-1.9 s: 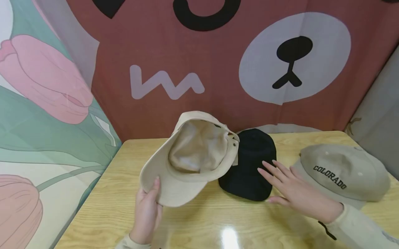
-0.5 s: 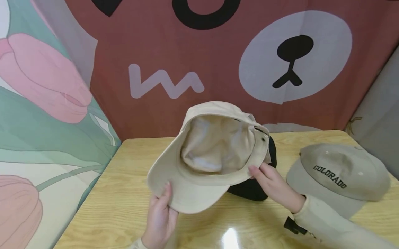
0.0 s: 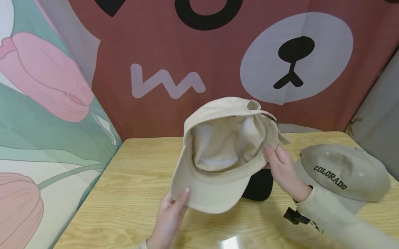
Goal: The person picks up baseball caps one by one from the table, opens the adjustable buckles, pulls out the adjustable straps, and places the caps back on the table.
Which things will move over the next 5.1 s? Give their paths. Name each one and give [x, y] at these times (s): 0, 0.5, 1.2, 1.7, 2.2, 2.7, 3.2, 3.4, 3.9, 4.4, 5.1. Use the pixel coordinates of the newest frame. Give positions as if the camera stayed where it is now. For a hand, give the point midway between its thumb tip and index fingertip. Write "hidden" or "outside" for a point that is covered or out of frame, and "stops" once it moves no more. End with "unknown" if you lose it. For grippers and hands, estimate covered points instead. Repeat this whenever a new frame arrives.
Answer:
cream baseball cap: [223, 152] [230, 162] [230, 170] [228, 170] [241, 171] [243, 176] [241, 179] [233, 184] [231, 180] [237, 188] [241, 194]
left hand: [192, 184] [204, 190] [198, 179] [195, 179] [199, 182] [222, 166] [222, 156] [217, 152] [217, 151] [225, 150] [225, 163]
right hand: [263, 146] [270, 133] [253, 137] [247, 138] [252, 131] [247, 137] [238, 139] [234, 142] [233, 144] [235, 148] [233, 151]

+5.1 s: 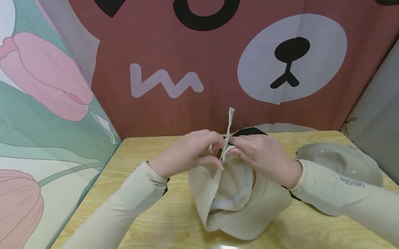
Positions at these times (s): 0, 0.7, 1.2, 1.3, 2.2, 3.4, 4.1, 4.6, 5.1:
cream baseball cap: [237, 190] [238, 192] [231, 179] [228, 177] [227, 177] [228, 187] [231, 189] [230, 191] [233, 185]
left hand: [222, 161] [220, 149] [214, 139] [216, 135] [218, 135] [215, 141] [216, 143] [215, 145] [212, 144]
right hand: [229, 149] [230, 144] [234, 137] [239, 138] [242, 132] [247, 135] [249, 136] [253, 138] [254, 137]

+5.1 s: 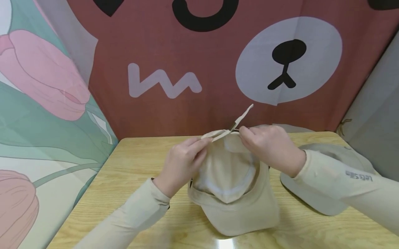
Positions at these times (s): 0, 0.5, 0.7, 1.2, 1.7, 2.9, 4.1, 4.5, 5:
cream baseball cap: [231, 184] [234, 188] [234, 181] [236, 178] [237, 181] [241, 178] [241, 172] [241, 168] [238, 168]
left hand: [211, 144] [212, 142] [213, 142] [213, 141] [215, 143] [215, 146] [211, 151] [216, 154] [202, 151]
right hand: [252, 137] [254, 135] [256, 135] [260, 133] [259, 135] [266, 133] [267, 128] [261, 129] [264, 131]

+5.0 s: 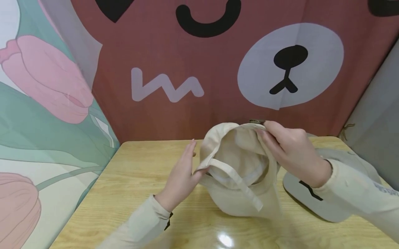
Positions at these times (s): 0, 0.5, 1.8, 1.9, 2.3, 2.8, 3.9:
cream baseball cap: [240, 172] [235, 173] [215, 153] [215, 151] [212, 145] [211, 141] [213, 146]
left hand: [204, 154] [199, 157] [169, 142] [168, 142] [161, 140] [161, 139] [164, 157]
right hand: [267, 135] [258, 140] [266, 147] [268, 150] [266, 160] [253, 173] [258, 170]

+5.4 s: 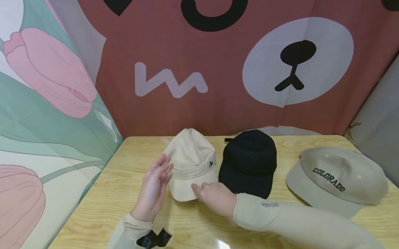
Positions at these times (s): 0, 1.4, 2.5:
black baseball cap: [249, 163] [252, 157] [267, 146]
left hand: [167, 159] [176, 164] [180, 168]
right hand: [199, 192] [258, 183] [301, 170]

